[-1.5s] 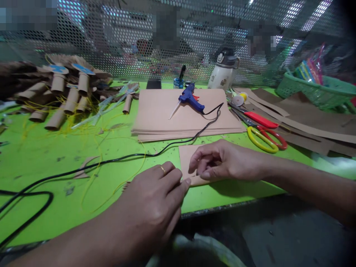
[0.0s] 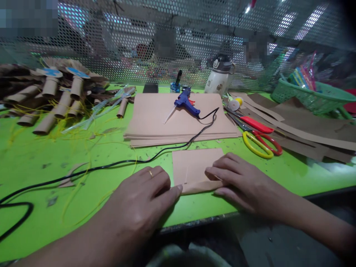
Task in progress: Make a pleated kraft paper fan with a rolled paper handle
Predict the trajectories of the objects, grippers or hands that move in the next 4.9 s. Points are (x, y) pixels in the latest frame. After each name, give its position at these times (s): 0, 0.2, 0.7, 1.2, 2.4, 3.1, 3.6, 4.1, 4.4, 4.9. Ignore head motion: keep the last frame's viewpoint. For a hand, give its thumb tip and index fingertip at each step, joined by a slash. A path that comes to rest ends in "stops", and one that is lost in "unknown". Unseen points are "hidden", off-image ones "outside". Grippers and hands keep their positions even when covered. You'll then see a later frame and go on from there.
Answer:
small kraft paper handle sheet: (197, 173) (203, 173) (203, 172) (199, 173) (193, 170) (193, 170) (193, 170) (189, 170) (186, 170) (190, 170)
left hand: (171, 200)/(184, 192) (171, 201)/(181, 196) (169, 199)/(183, 199) (171, 196)/(182, 191) (177, 183)/(176, 186) (176, 186)/(178, 189) (178, 183)/(176, 188) (180, 181)/(176, 187) stops
right hand: (217, 192)/(209, 179) (230, 193)/(230, 184) (244, 206)/(230, 197) (222, 194)/(207, 190) (210, 182)/(199, 182) (208, 184)/(196, 179) (204, 188)/(196, 177) (200, 186)/(198, 187) (193, 183)/(195, 185) (200, 181)/(199, 183)

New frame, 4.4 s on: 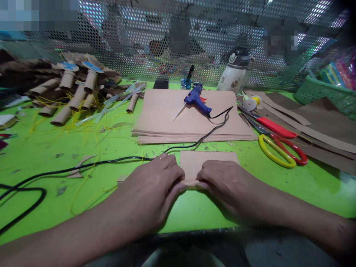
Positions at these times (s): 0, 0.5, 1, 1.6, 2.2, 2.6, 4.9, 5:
small kraft paper handle sheet: (194, 172) (198, 172) (199, 170) (200, 166) (200, 168) (201, 169) (203, 165) (202, 166)
pleated kraft paper fan: (121, 182) (122, 181) (123, 178) (125, 174) stops
left hand: (186, 184)/(181, 189) (186, 183)/(180, 187) (185, 179)/(177, 187) (185, 178)/(186, 181) (187, 178)/(182, 188) (186, 178)/(181, 186) (187, 175)/(195, 180) (187, 176)/(193, 182)
right hand: (200, 187)/(202, 189) (208, 185)/(206, 186) (209, 188)/(208, 184) (212, 186)/(198, 176) (214, 188)/(205, 175) (220, 185)/(214, 180) (225, 179)/(214, 179) (218, 181)/(208, 179)

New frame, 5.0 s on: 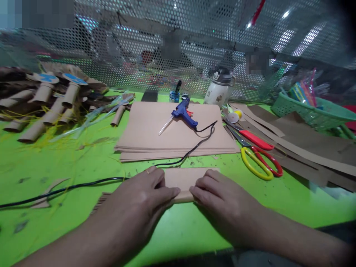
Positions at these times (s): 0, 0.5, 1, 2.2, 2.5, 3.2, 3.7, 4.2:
small kraft paper handle sheet: (186, 185) (187, 187) (184, 187) (179, 184) (179, 183) (181, 180) (184, 180) (185, 191)
pleated kraft paper fan: (103, 202) (103, 201) (102, 198) (102, 197) (103, 196) (110, 182) (109, 187) (107, 187)
left hand: (171, 198)/(177, 203) (173, 197)/(179, 202) (173, 198)/(174, 201) (167, 191)/(163, 201) (169, 192)/(164, 197) (171, 186)/(167, 190) (164, 188)/(162, 192) (161, 193)/(168, 202)
right hand: (202, 202)/(192, 200) (200, 199)/(193, 198) (198, 204)/(187, 197) (197, 193)/(186, 197) (198, 191)/(188, 196) (201, 181)/(197, 189) (204, 186)/(199, 185) (208, 197)/(210, 206)

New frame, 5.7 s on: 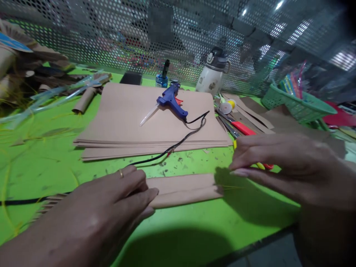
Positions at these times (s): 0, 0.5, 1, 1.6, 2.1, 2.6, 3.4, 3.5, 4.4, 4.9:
small kraft paper handle sheet: hidden (179, 192) (185, 192) (187, 192) (185, 191) (177, 192) (164, 194) (162, 195) (159, 192) (162, 189)
pleated kraft paper fan: hidden hidden (51, 205) (50, 207) (47, 208) (46, 205) (45, 202) (44, 202) (48, 199) (60, 187)
right hand: (237, 176)/(233, 181) (214, 204)/(210, 210) (230, 193)/(235, 200) (242, 183)/(225, 179) (234, 184)/(212, 182) (233, 185)/(216, 177) (181, 204)/(177, 201) (182, 204)/(177, 203) (186, 196)/(172, 191) (184, 196)/(178, 198)

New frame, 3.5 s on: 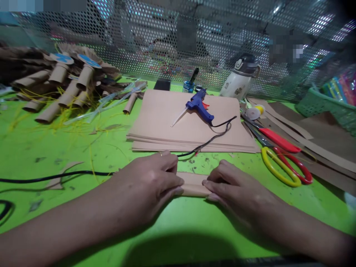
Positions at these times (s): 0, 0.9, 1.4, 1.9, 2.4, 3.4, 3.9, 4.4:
small kraft paper handle sheet: (194, 185) (191, 183) (193, 181) (194, 179) (200, 175) (184, 146) (180, 163) (178, 161)
pleated kraft paper fan: (117, 173) (117, 172) (122, 165) (126, 160) (147, 155) (123, 79) (134, 88) (139, 92)
left hand: (183, 186)/(180, 194) (176, 181)/(174, 186) (178, 178)/(176, 179) (180, 175)/(174, 177) (200, 193)/(201, 205) (173, 130)/(184, 128) (165, 132)/(175, 133) (168, 134)/(174, 139)
right hand: (211, 197)/(206, 196) (215, 191)/(202, 183) (212, 191)/(207, 191) (214, 188)/(209, 194) (215, 184)/(211, 186) (198, 168)/(186, 152) (193, 164)/(185, 159) (179, 178)/(187, 201)

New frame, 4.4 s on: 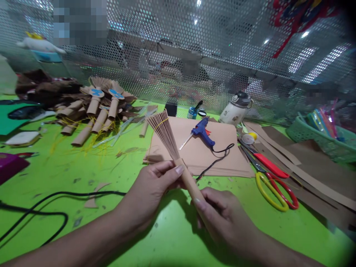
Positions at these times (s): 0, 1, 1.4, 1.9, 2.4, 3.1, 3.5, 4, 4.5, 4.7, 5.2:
small kraft paper handle sheet: (193, 189) (197, 184) (196, 186) (190, 181) (190, 183) (183, 183) (183, 186) (185, 177) (182, 181) (182, 183) (187, 184)
pleated kraft paper fan: (165, 134) (160, 123) (161, 122) (156, 117) (161, 118) (155, 121) (157, 120) (161, 114) (163, 120) (164, 120) (171, 117)
left hand: (187, 168)/(190, 171) (185, 160)/(189, 161) (187, 165)/(194, 165) (179, 155)/(185, 156) (181, 158)/(183, 157) (176, 154)/(177, 157) (177, 156)/(180, 161) (181, 159)/(187, 158) (179, 159)/(182, 160) (180, 159)/(182, 158) (187, 166)/(190, 167)
right hand: (194, 203)/(199, 221) (203, 180)/(194, 200) (200, 189)/(195, 203) (201, 188)/(193, 204) (196, 191)/(195, 205) (192, 205)/(188, 190) (191, 205)/(182, 198) (187, 204)/(185, 193) (186, 207)/(182, 196) (185, 206)/(183, 212) (187, 201)/(187, 213)

